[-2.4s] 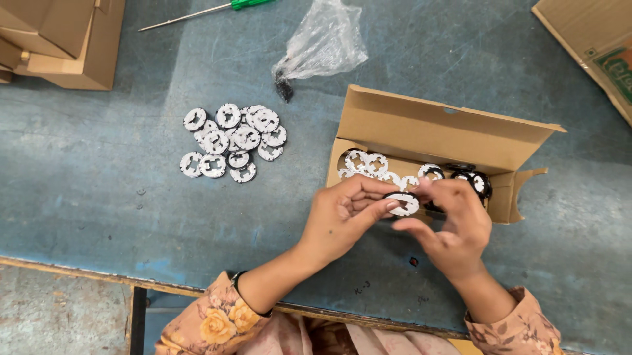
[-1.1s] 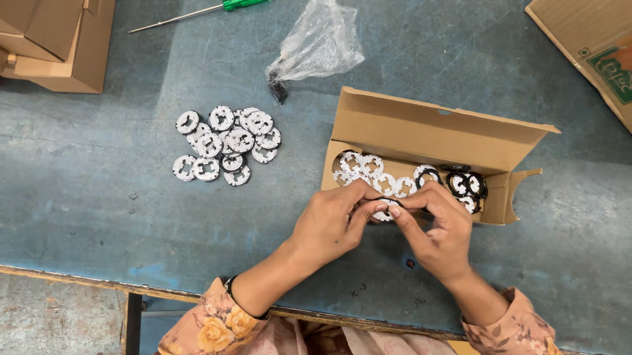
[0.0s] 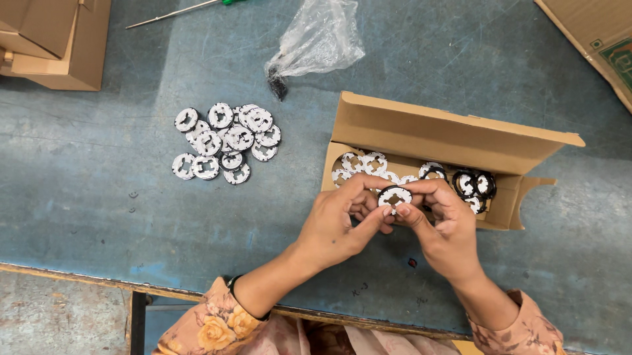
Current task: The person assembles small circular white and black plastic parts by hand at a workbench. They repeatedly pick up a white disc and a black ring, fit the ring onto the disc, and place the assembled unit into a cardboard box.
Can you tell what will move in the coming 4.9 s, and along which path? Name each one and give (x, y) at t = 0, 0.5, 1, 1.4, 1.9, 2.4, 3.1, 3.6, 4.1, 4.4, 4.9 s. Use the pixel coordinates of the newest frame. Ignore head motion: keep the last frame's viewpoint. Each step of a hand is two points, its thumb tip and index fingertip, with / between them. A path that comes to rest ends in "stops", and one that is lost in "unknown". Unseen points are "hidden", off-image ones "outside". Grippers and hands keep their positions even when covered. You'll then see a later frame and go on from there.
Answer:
white disc with black rim: (395, 199) (391, 192) (393, 191) (396, 198) (353, 170) (215, 137) (216, 144) stops
black plastic ring: hidden hidden hidden hidden hidden (439, 194) (437, 191) (387, 186) (402, 209) (401, 204) (407, 202)
left hand: (387, 212)/(390, 185) (378, 201)/(390, 170) (382, 204)/(390, 171) (382, 204)/(390, 182) (337, 176)/(341, 160) (243, 129)/(235, 111) (428, 177)/(430, 161) (379, 179)/(392, 166) (396, 204)/(408, 194) (395, 199)/(389, 193) (392, 196)/(397, 187)
right hand: (401, 207)/(404, 191) (415, 203)/(405, 177) (411, 206)/(408, 176) (410, 206)/(407, 185) (417, 200)/(417, 178) (509, 150)/(501, 147) (543, 159)/(527, 153) (419, 199)/(431, 175) (396, 224)/(415, 184) (398, 222)/(415, 186) (403, 220)/(424, 185)

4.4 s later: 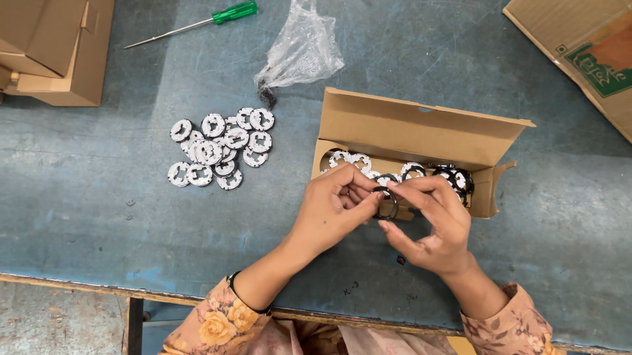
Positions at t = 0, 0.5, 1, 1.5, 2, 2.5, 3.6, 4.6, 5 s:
black plastic ring: (384, 203) (390, 201) (363, 179) (335, 148) (350, 159) (374, 178) stops
white notched plastic disc: hidden hidden hidden (371, 181) (389, 152) (405, 180) (390, 185) stops
left hand: (379, 199)/(373, 194) (376, 197)/(381, 188) (360, 196)/(370, 160) (321, 154)/(335, 123) (329, 158)/(353, 132) (351, 177)/(376, 154) (356, 181)/(377, 158) unknown
right hand: (383, 221)/(395, 184) (386, 219)/(405, 185) (396, 212)/(409, 198) (370, 184)/(373, 164) (402, 155)/(397, 144) (419, 179)/(418, 163) (398, 189)/(404, 167) (399, 189)/(402, 168) (398, 190)/(396, 165)

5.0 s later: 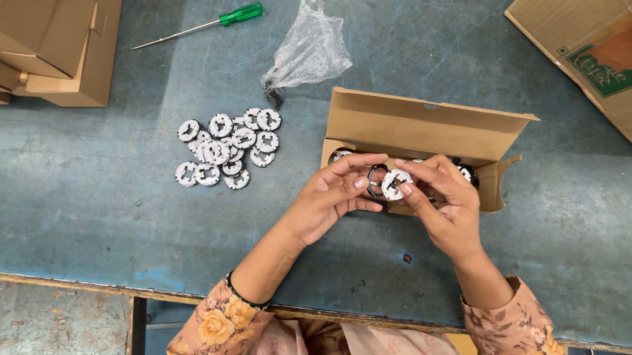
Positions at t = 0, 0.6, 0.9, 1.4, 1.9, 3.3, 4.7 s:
black plastic ring: (379, 181) (384, 184) (384, 185) (382, 186) (385, 187) (387, 187) (391, 190)
white notched plastic disc: (397, 184) (395, 187) (399, 183) (418, 171) (410, 176) (395, 187) (397, 189)
left hand: (361, 179)/(382, 159) (366, 183)/(385, 163) (370, 188)/(386, 165) (370, 200)/(387, 162) (380, 206)/(388, 172) (380, 204)/(385, 168) (383, 206)/(390, 171)
right hand: (403, 189)/(401, 164) (405, 189)/(407, 172) (412, 185)/(412, 169) (433, 172)/(429, 152) (422, 178)/(422, 161) (410, 186)/(410, 172) (406, 185)/(409, 173)

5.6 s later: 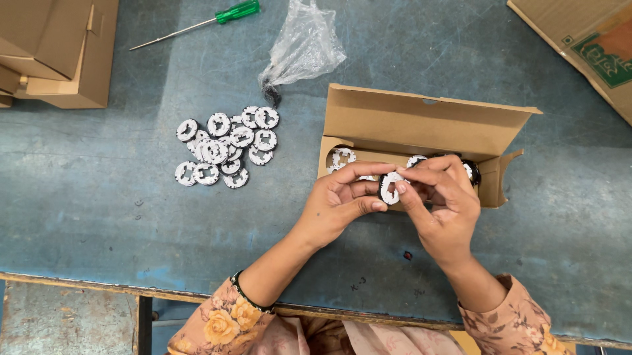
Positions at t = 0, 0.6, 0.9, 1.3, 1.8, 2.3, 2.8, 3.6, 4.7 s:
white notched plastic disc: (392, 188) (385, 186) (382, 184) (386, 187) (383, 191) (383, 189) (386, 184) (384, 186) (378, 185)
left hand: (380, 203)/(389, 167) (374, 192)/(384, 169) (371, 186)/(382, 168) (375, 190)/(378, 174) (374, 189)/(373, 181) (379, 192)/(377, 177) (376, 190)/(377, 173) (373, 192)/(373, 178) (367, 181)/(366, 180)
right hand: (400, 186)/(403, 170) (394, 187)/(403, 174) (392, 188)/(395, 169) (394, 187)/(397, 174) (390, 191)/(390, 178) (394, 185)/(392, 179) (399, 185)/(396, 177) (386, 198)/(387, 180) (377, 205)/(384, 180)

